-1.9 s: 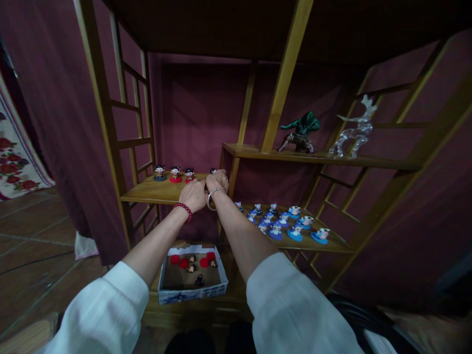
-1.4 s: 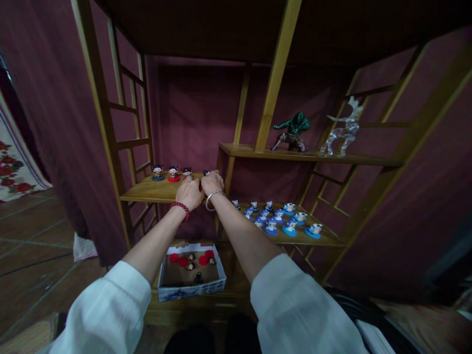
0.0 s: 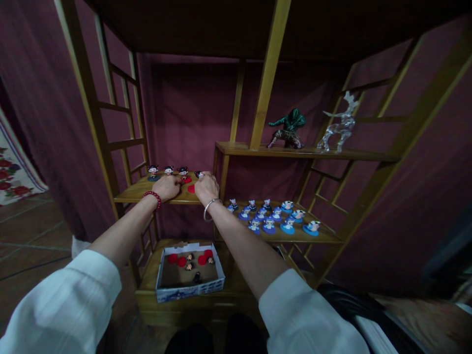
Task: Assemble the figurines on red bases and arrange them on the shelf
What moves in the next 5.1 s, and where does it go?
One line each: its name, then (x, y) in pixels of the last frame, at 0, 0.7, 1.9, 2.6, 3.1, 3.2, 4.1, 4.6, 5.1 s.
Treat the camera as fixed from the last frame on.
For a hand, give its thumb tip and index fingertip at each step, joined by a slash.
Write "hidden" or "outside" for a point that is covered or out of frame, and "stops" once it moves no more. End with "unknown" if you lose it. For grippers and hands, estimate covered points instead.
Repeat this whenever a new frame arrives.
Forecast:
left hand: (179, 185)/(183, 184) (181, 183)/(184, 180) (182, 188)/(191, 180) (169, 188)/(177, 184) (164, 186)/(168, 182) (167, 186)/(171, 181) (174, 184)/(175, 182) (172, 182)/(173, 181) (193, 191)/(188, 188)

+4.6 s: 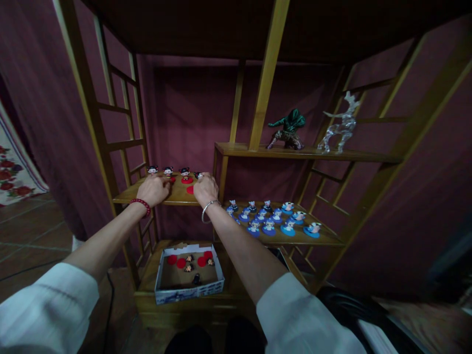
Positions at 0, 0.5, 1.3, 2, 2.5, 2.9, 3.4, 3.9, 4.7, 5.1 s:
small black-haired doll figurine: (199, 178) (199, 178) (198, 179) (197, 181) (195, 181) (191, 184) (195, 206) (206, 242) (219, 271) (219, 278)
round red figurine base: (190, 190) (189, 189) (186, 193) (187, 193) (186, 190) (183, 191) (184, 214) (197, 253) (210, 283) (210, 291)
left hand: (171, 183)/(173, 182) (192, 192)/(187, 189) (191, 192)/(183, 192) (193, 194)/(184, 190) (193, 193)/(185, 186) (190, 194)/(183, 185) (193, 223)/(185, 205) (202, 263)/(194, 240) (212, 294)/(208, 269) (211, 297)/(209, 281)
right hand: (202, 178)/(200, 176) (202, 177)/(201, 175) (201, 178)/(200, 176) (198, 182)/(198, 176) (195, 184)/(193, 170) (190, 188)/(189, 175) (192, 211)/(194, 198) (207, 242)/(206, 231) (221, 274)/(218, 262) (221, 281)/(218, 269)

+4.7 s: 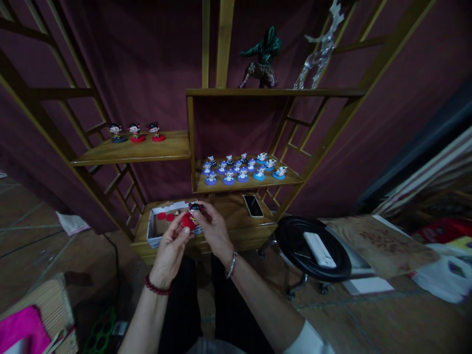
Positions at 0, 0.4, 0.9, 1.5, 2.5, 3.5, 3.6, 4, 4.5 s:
small black-haired doll figurine: (194, 210) (195, 217) (196, 220) (199, 219) (199, 219) stops
round red figurine base: (188, 221) (190, 228) stops
left hand: (189, 227)/(186, 212) (190, 230)/(188, 221) (189, 231)/(189, 223) (191, 231)/(189, 224) (193, 233)/(191, 225) (193, 234)/(190, 225) (193, 234)/(190, 224) (194, 235)/(191, 224) (197, 236)/(191, 222)
right hand: (196, 212)/(194, 205) (197, 218)/(195, 210) (197, 220)/(196, 211) (200, 220)/(199, 209) (200, 224)/(201, 211) (200, 227)/(201, 214) (199, 227)/(201, 214) (198, 228)/(202, 217) (198, 226)/(204, 217)

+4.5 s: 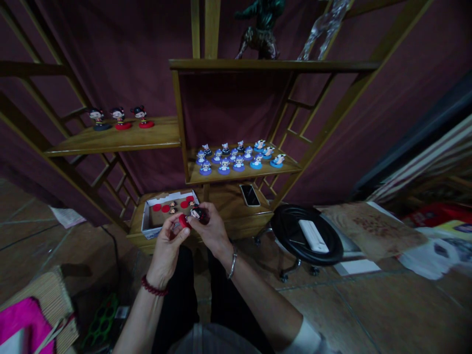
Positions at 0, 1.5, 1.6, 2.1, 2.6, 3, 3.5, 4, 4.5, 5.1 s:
right hand: (190, 218)/(197, 208) (188, 221)/(193, 209) (188, 221)/(192, 209) (188, 220)/(190, 206) (188, 220)/(188, 205) (187, 221)/(186, 208) stops

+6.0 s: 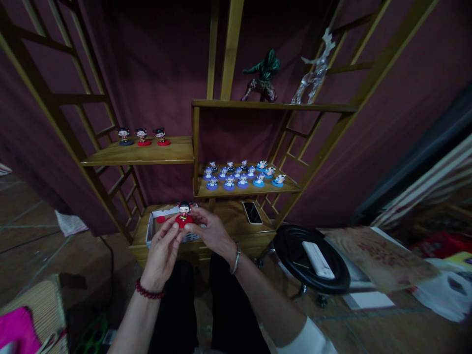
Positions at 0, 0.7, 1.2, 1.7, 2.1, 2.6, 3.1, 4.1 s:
small black-haired doll figurine: (184, 210) (177, 194) (172, 180) (167, 159) (165, 146) (167, 136) (169, 140) (169, 141)
round red figurine base: (184, 221) (178, 204) (172, 191) (168, 169) (167, 157) (168, 147) stops
left hand: (180, 224)/(179, 215) (174, 207)/(170, 201) (171, 197)/(166, 187) (166, 176)/(161, 167) (162, 161)/(160, 155) (160, 153)/(164, 145) (164, 153)/(170, 148) (164, 156)/(170, 153)
right hand: (184, 227)/(184, 214) (179, 209)/(179, 195) (173, 195)/(175, 180) (167, 174)/(170, 161) (164, 158)/(170, 146) (167, 147)/(171, 139) (172, 151)/(176, 142) (169, 157)/(170, 152)

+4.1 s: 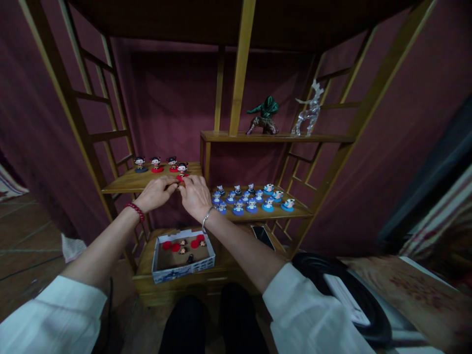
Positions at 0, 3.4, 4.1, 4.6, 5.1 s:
small black-haired doll figurine: (182, 170) (190, 162) stops
round red figurine base: (182, 179) (191, 169) stops
left hand: (177, 185)/(182, 181) (184, 178)/(188, 172) (182, 178)/(184, 176) (180, 181)/(181, 176) (180, 181)/(180, 176)

